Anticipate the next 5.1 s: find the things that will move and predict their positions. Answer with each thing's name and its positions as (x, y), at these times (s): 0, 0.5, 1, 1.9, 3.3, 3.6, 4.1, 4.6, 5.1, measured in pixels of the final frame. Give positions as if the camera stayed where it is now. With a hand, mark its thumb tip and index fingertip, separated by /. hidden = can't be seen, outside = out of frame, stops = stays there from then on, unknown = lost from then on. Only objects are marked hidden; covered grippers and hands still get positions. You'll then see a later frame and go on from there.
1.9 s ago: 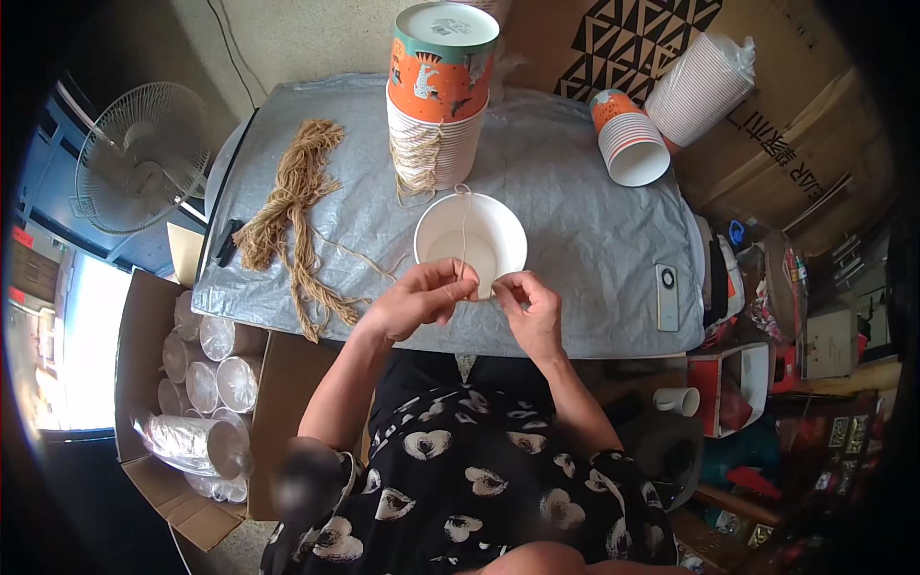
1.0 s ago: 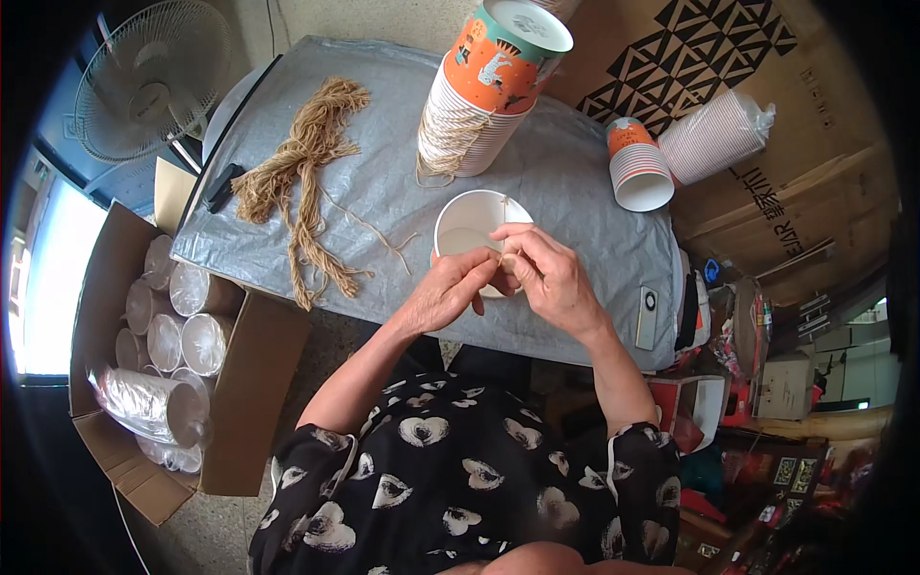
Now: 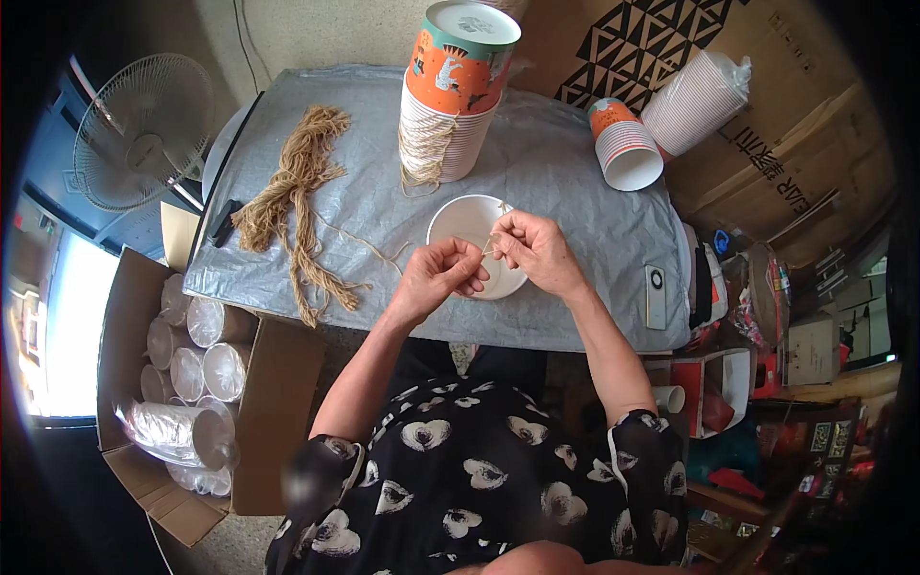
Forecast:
orange printed paper bucket: (476, 241) (482, 258) (475, 252) (491, 251) (494, 255) (495, 255) (497, 258) stops
piece of jute twine: (487, 249) (476, 245) (467, 243) (488, 265) (498, 279) (497, 279) (499, 284) (499, 278) (501, 277)
left hand: (475, 255)/(483, 261) (472, 260)/(468, 256) (458, 254)/(457, 246) (477, 267)/(478, 266) (491, 285)/(492, 283) (491, 285)/(489, 283) (494, 289)/(489, 285) (492, 284)/(487, 282) (493, 281)/(492, 271)
right hand: (495, 235)/(496, 241) (478, 233)/(478, 239) (466, 240)/(470, 248) (491, 279)/(496, 269) (506, 269)/(497, 269) (503, 278)/(495, 276) (503, 284)/(502, 285) (510, 277)/(500, 275) (510, 272)/(505, 278)

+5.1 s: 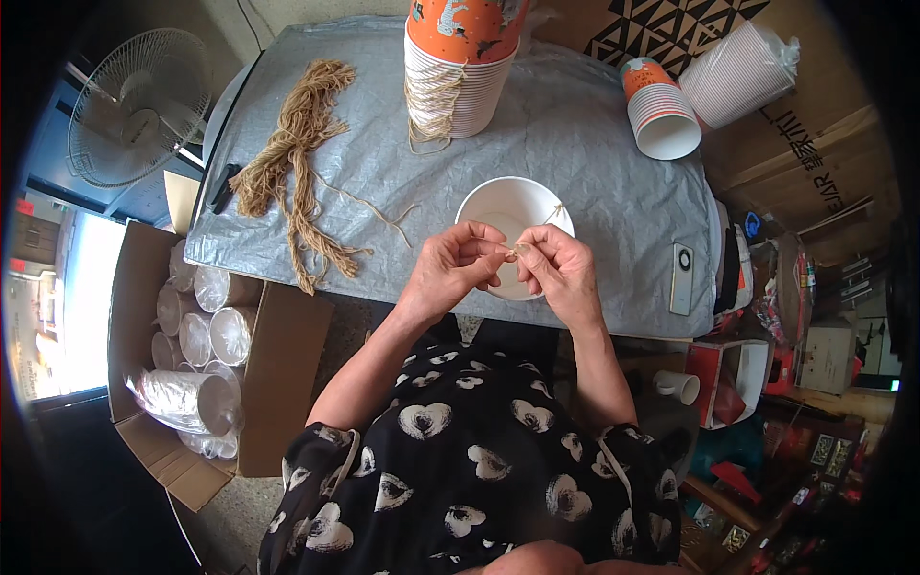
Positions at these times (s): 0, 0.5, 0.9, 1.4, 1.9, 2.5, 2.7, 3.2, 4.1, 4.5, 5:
orange printed paper bucket: (513, 230) (516, 227) (511, 234) (520, 244) (547, 226) (620, 115) outside outside (475, 2) (474, 6) (465, 6)
piece of jute twine: (512, 250) (518, 245) (521, 253) (581, 204) (480, 175) (505, 114) outside outside (448, 75) stops
left hand: (501, 254)/(501, 243) (506, 255)/(509, 242) (502, 265)/(495, 262) (498, 298)/(502, 286) (469, 234)/(477, 223) (388, 25)/outside outside outside (427, 49)/(414, 20) (428, 57)/(412, 26) (406, 11)/(390, 7)
right hand: (521, 245)/(516, 251) (523, 243)/(520, 243) (540, 256)/(545, 251) (606, 198)/(600, 197) (608, 292)/(616, 209) (695, 188)/(699, 108) outside outside outside outside (460, 2)/outside

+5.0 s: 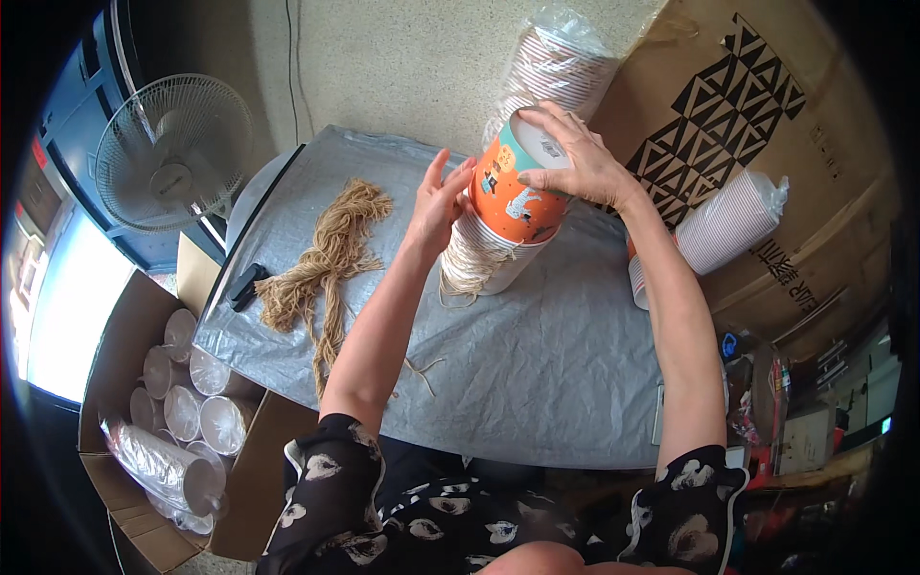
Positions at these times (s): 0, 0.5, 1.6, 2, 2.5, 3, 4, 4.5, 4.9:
orange printed paper bucket: (660, 289) (660, 289) (660, 289) (660, 289) (660, 289) (659, 290) (685, 236) (613, 306) (529, 376)
left hand: (467, 169)/(445, 151) (460, 144)/(439, 123) (459, 387)/(453, 362) (438, 408)/(440, 399) (441, 397)/(445, 389) (443, 404)/(449, 396) (445, 411)/(453, 398) (445, 401)/(451, 391) (489, 380)/(471, 336)
right hand: (525, 183)/(527, 116) (524, 180)/(527, 114) (583, 364)/(604, 350) (582, 363)/(602, 350) (605, 348)/(613, 339) (668, 265)/(659, 269) (690, 218)/(694, 224) (610, 348)/(616, 349) (558, 407)/(566, 392)

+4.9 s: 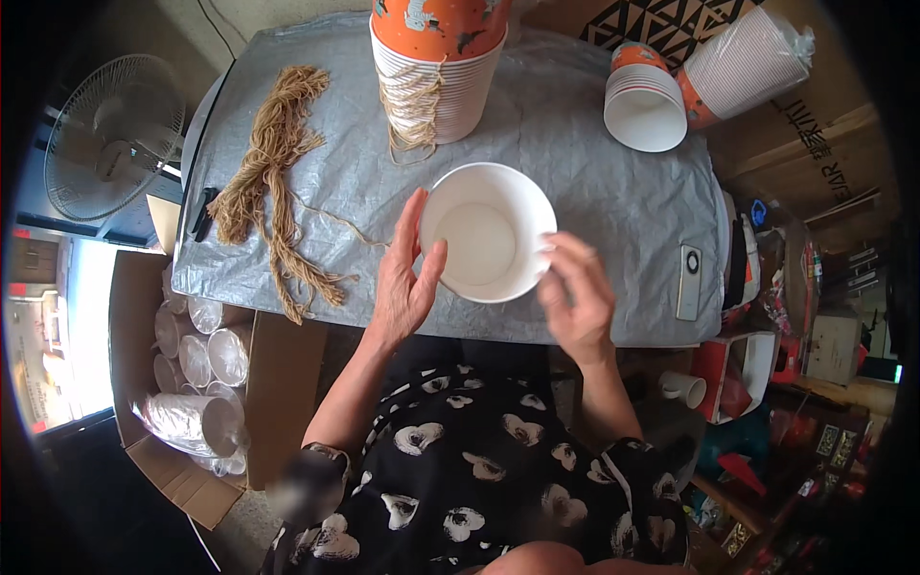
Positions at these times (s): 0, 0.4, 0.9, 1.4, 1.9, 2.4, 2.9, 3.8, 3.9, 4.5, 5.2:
orange printed paper bucket: (486, 233) (491, 267) (497, 284) (489, 262) (477, 274) (475, 273) (481, 272) (507, 224) (508, 224) (511, 226) (487, 229)
piece of jute twine: hidden hidden hidden hidden hidden hidden hidden hidden hidden (347, 225) (364, 269)
left hand: (443, 245)/(415, 194) (422, 248)/(434, 216) (428, 251)/(442, 238) (447, 288)/(440, 264) (468, 229)/(472, 209) (487, 221)/(494, 214) (488, 220)/(490, 220) (303, 337)/(305, 337) (302, 341)/(302, 339) (384, 260)/(381, 251) (430, 331)/(427, 318)
right hand: (538, 274)/(545, 253) (568, 279)/(580, 214) (569, 242)/(539, 230) (501, 325)/(572, 221) (476, 352)/(528, 257) (473, 351)/(522, 255) (478, 349)/(531, 257) (554, 267)/(570, 238) (553, 266)/(565, 243) (529, 286)/(527, 285) (463, 313)/(444, 284)

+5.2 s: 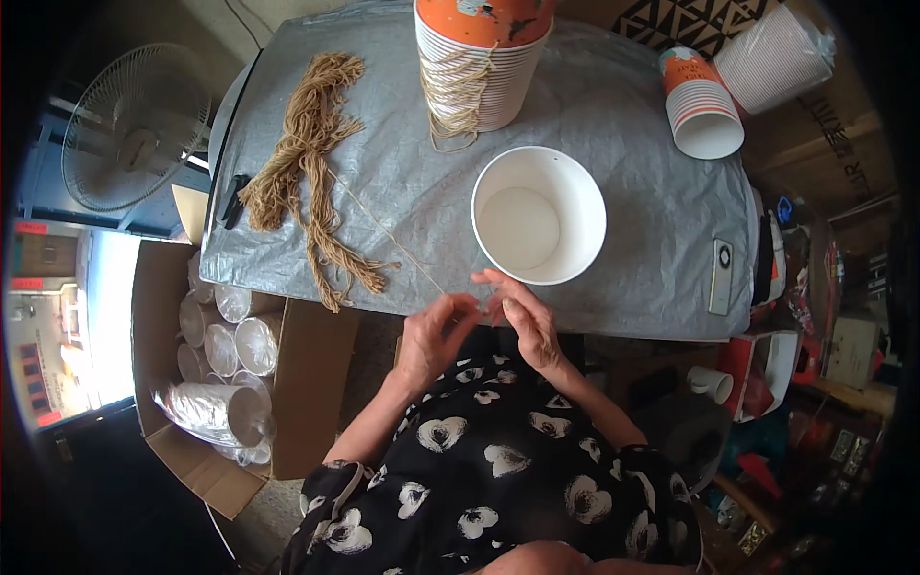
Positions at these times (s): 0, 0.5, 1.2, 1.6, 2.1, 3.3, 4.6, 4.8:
orange printed paper bucket: (538, 216) (538, 216) (538, 216) (538, 216) (538, 216) (532, 234) (541, 272) (540, 270)
piece of jute twine: (407, 253) (447, 262) (639, 309) (590, 316) (559, 318) (567, 308) (530, 328) (529, 329)
left hand: (474, 318)/(472, 304) (493, 302)/(484, 282) (370, 238)/(351, 216) (533, 335)/(537, 298) (542, 321)/(543, 313) (482, 296)/(496, 286) (485, 345)/(501, 325) (485, 344)/(500, 326)
right hand: (510, 298)/(490, 269) (510, 309)/(502, 306) (666, 314)/(666, 313) (595, 316)/(597, 312) (568, 322)/(571, 314) (581, 303)/(584, 307) (544, 320)/(548, 322) (542, 321)/(546, 323)

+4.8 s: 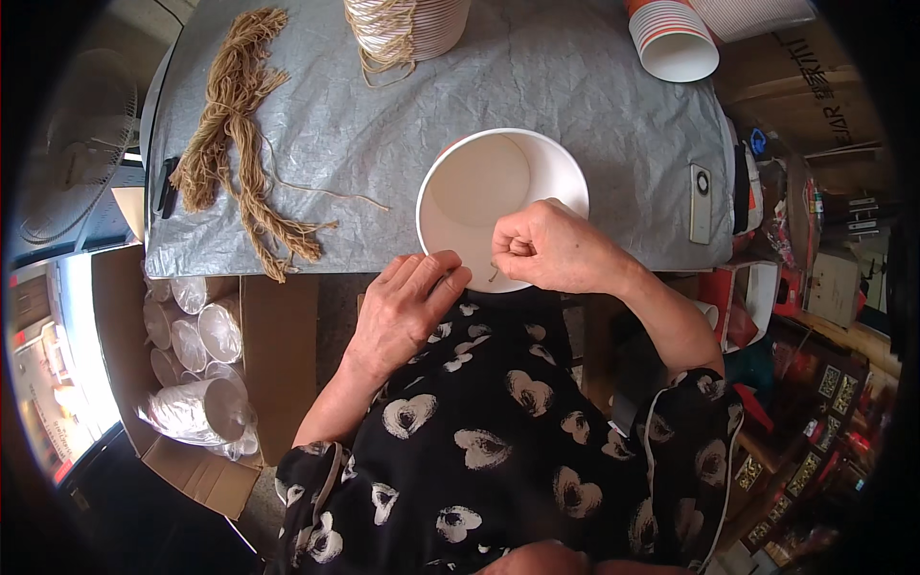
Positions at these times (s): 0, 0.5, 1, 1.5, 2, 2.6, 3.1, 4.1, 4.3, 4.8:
orange printed paper bucket: (500, 204) (499, 198) (502, 163) (500, 160) (461, 121) (456, 100) (480, 92) (489, 101) (488, 103) (486, 118)
piece of jute twine: (494, 272) (488, 269) (497, 235) (514, 224) (483, 204) (499, 212) (520, 193) (547, 158) (552, 159) (536, 178)
left hand: (446, 295)/(461, 273) (444, 287)/(461, 266) (469, 254)/(479, 235) (481, 245)/(495, 229) (446, 214)/(469, 191) (471, 181)/(474, 165) (489, 149)/(484, 157) (527, 155)/(537, 170) (522, 162)/(531, 172) (515, 192)/(517, 192)
right hand: (509, 261)/(514, 263) (499, 264)/(512, 263) (508, 225)/(495, 206) (499, 254)/(487, 248) (490, 229)/(486, 229) (522, 235)/(528, 237) (541, 219)/(547, 212) (565, 140)/(555, 158) (580, 137)/(568, 155) (556, 140)/(545, 155)

